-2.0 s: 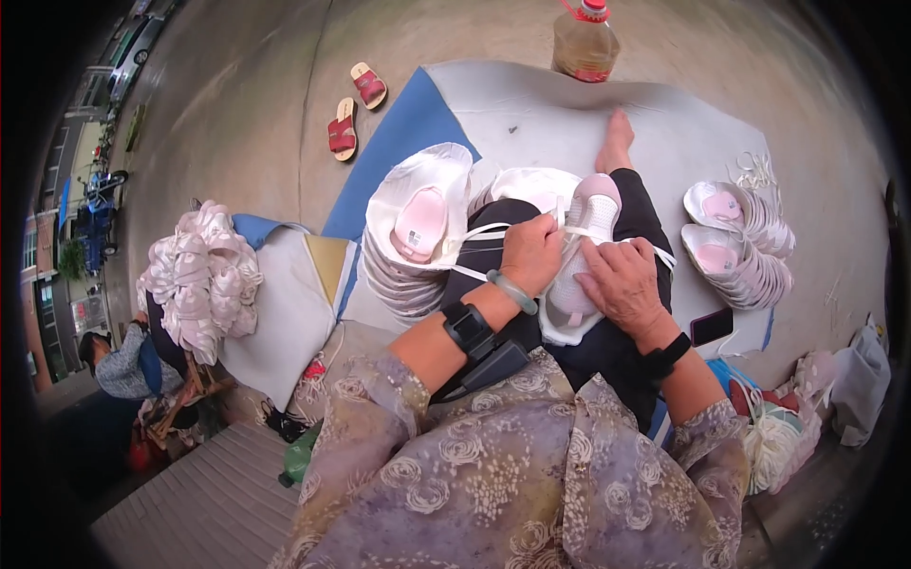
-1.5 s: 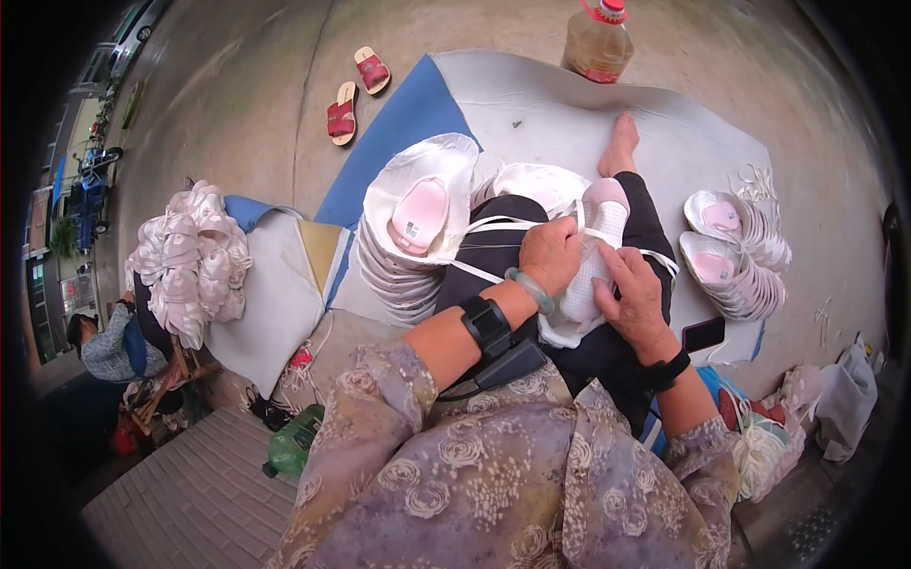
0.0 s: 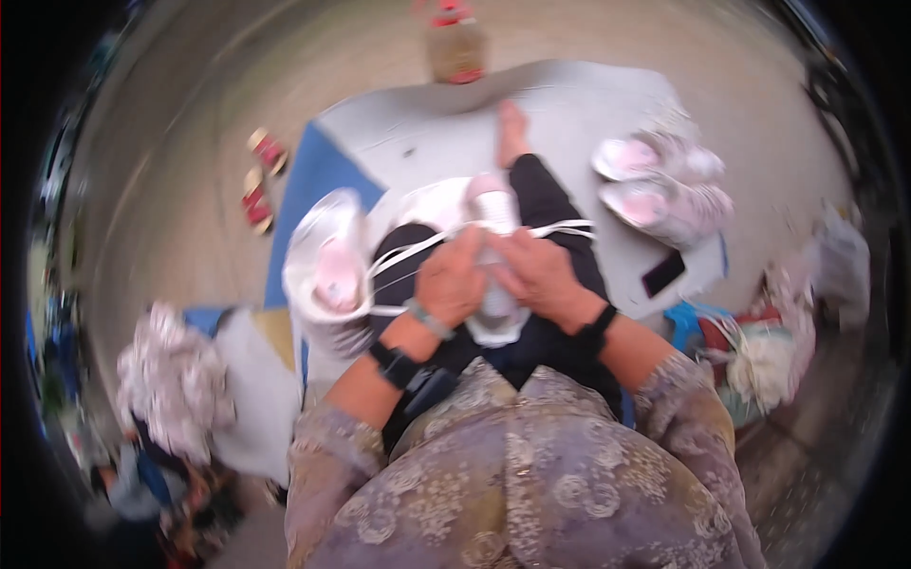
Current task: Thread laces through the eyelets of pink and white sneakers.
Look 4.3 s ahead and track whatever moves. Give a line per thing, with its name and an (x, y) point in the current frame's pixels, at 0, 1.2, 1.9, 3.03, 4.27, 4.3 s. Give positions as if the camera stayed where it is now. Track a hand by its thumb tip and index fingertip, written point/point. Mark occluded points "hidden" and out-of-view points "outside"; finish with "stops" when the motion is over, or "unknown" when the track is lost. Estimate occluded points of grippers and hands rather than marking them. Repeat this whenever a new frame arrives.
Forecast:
left hand: (477, 266)/(474, 226) (474, 248)/(474, 238) (467, 256)/(452, 217) (474, 210)/(460, 226) (472, 242)/(475, 230) (471, 244)/(473, 231)
right hand: (499, 273)/(491, 238) (491, 248)/(496, 235) (677, 343)/(681, 346) (526, 281)/(530, 271) (624, 373)/(626, 370) (624, 379)/(625, 374)

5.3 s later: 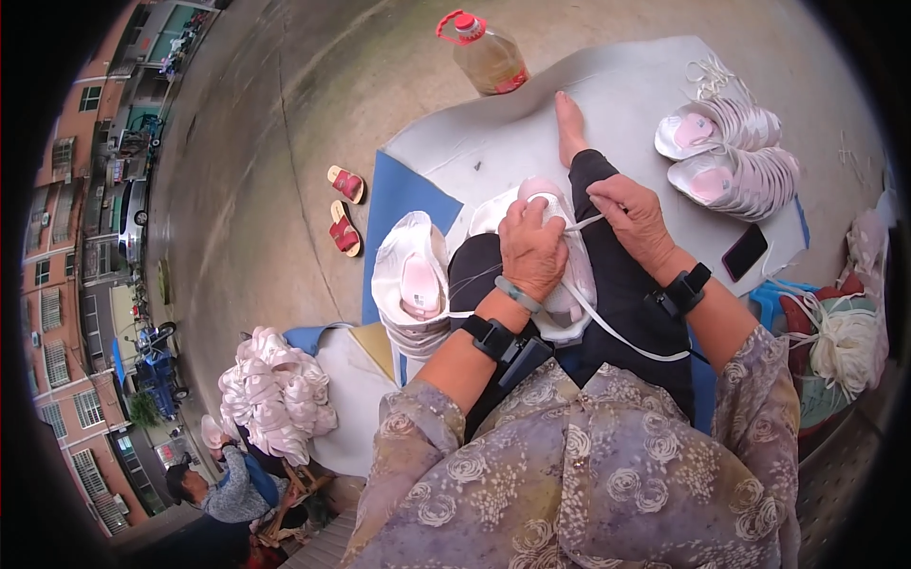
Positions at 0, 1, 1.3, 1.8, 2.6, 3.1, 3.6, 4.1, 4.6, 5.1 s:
white shoelace: (575, 228) (564, 222) (558, 234) (562, 235) (565, 228) (552, 250) (548, 249) (550, 243) (547, 240) (558, 234)
left hand: (554, 237)/(557, 225) (553, 243)/(551, 226) (558, 259)/(541, 223) (570, 265)/(548, 228) (566, 250)/(564, 249) (517, 286)/(517, 283) (356, 399)/(357, 407) (346, 402)/(349, 409) (322, 426)/(327, 429) (301, 432)/(308, 431)
right hand: (599, 205)/(592, 201) (573, 234)/(573, 234) (572, 233)/(581, 230) (572, 252)/(587, 238) (579, 245)/(580, 243) (580, 262)/(585, 245) (568, 256)/(567, 239) (573, 221)/(578, 206) (569, 240)/(572, 231) (597, 254)/(603, 243)

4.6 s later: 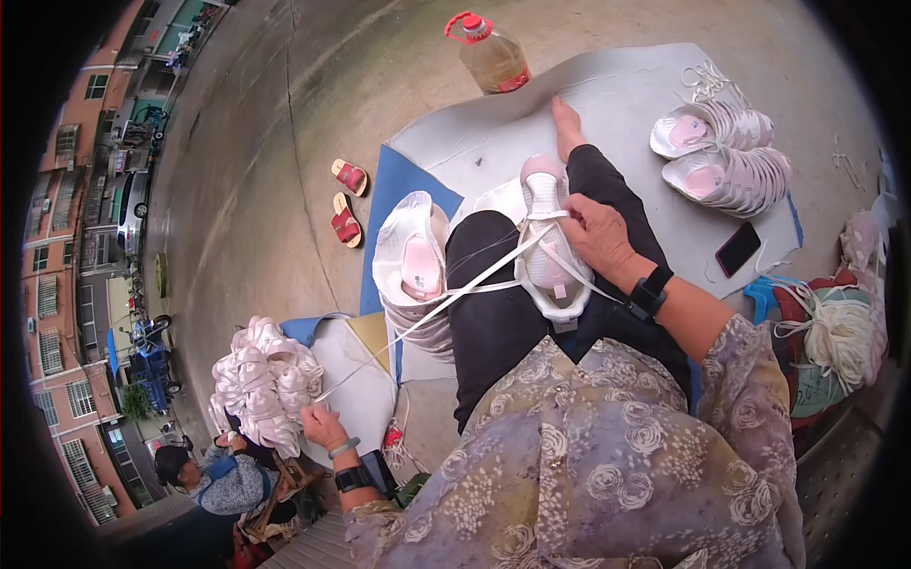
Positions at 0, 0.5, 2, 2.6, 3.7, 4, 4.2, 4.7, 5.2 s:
white shoelace: (545, 223) (555, 216) (433, 498) (485, 469) (460, 500) (452, 510) outside (554, 135) (534, 223)
left hand: (316, 407)/(321, 411) (294, 411)/(302, 411) (200, 371)/(188, 353) (225, 386)/(191, 288) (450, 161)/(427, 98) (458, 138)/(449, 80) (378, 167)/(404, 4) (528, 203)/(575, 214) (603, 327)/(588, 338)
right hand: (566, 221)/(569, 213) (592, 238)/(598, 227) unknown

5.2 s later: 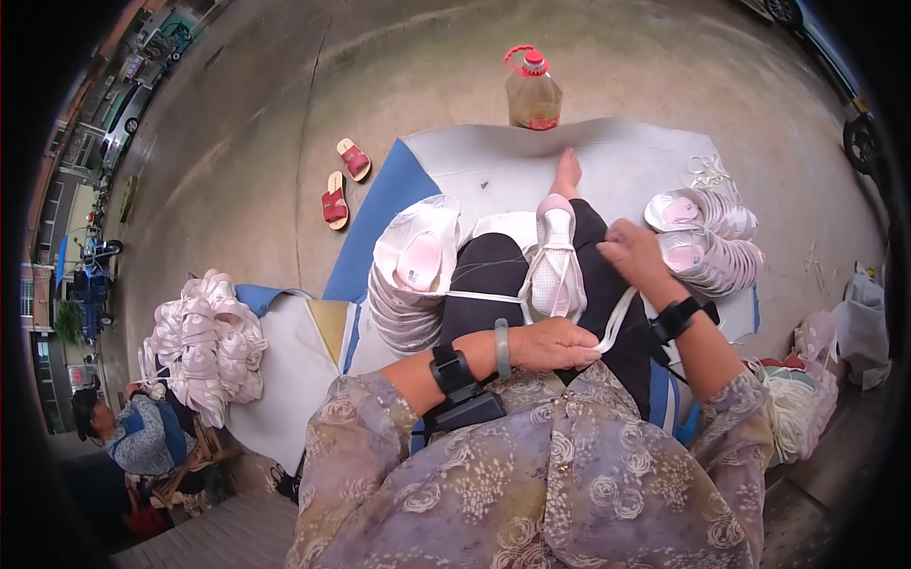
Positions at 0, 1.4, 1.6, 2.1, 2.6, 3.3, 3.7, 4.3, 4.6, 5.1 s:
white shoelace: (557, 252) (531, 271) (555, 245) (552, 246) (561, 245) (539, 259) (535, 261) (555, 244) (542, 248) (555, 230)
left hand: (597, 357)/(578, 366) (611, 369)/(587, 368) (612, 368)/(588, 366) (626, 386)/(598, 377) (634, 383)/(601, 374) (614, 383)/(595, 375) (607, 373)/(588, 366) (599, 365)/(581, 361) (609, 366)/(589, 360) (602, 357)/(584, 354)
right hand: (609, 242)/(617, 241) (549, 250)/(551, 251) (571, 237)/(573, 235) (569, 257)/(572, 252) (583, 249)/(580, 236) (555, 245)/(553, 246) (556, 247)/(557, 247) (567, 235)/(571, 238) (552, 231)/(561, 231) (550, 208)/(553, 211)

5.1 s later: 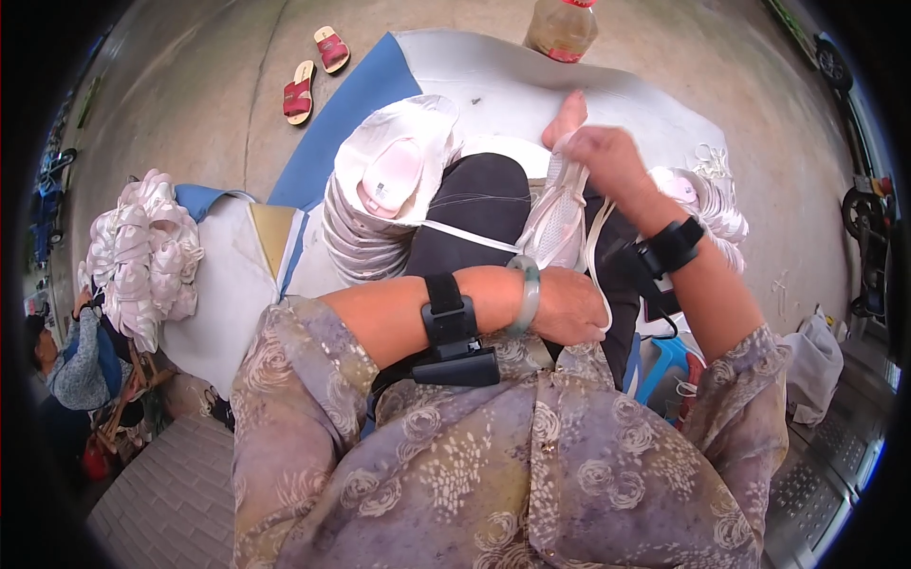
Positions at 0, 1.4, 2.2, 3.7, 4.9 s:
pink and white sneaker upper: (558, 213) (553, 217) (552, 214) (542, 226) (538, 214)
white shoelace: (568, 178) (564, 201) (570, 198) (570, 202) (601, 228)
left hand: (594, 337)/(572, 328) (624, 370)/(591, 359) (618, 354)/(580, 349) (651, 381)/(619, 410) (656, 370)/(625, 382)
right hand: (563, 150)/(565, 154) (577, 209)/(582, 199) (586, 198)/(590, 207) (548, 173)/(564, 176) (557, 234)/(566, 236)

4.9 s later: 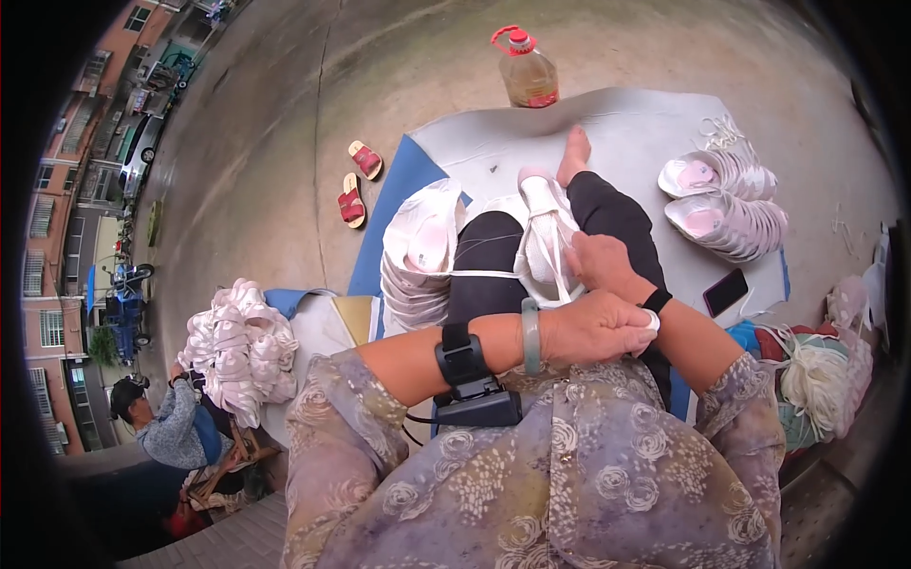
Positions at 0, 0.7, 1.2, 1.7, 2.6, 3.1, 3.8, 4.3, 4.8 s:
pink and white sneaker upper: (548, 239) (553, 249) (556, 246) (555, 246) (573, 244) (569, 237) (566, 236) stops
white shoelace: (551, 220) (557, 224) (548, 222) (530, 223) (542, 221) (570, 227) (559, 220) (543, 248) (557, 226)
left hand: (654, 330)/(633, 352) (630, 418)/(611, 406) (632, 429)/(599, 408) (626, 437)/(595, 410) (578, 384)/(556, 370) (566, 300)/(555, 293) (546, 309)/(539, 302) (431, 321)/(438, 324) (547, 252)/(542, 238)
right hand: (569, 251)/(581, 251) (573, 253)/(585, 254) (575, 262)/(583, 268) (558, 244)/(557, 262) (589, 277)/(594, 287) (591, 279)/(596, 288) (580, 276)/(582, 285) (555, 275)/(564, 281) (553, 314)/(559, 318)

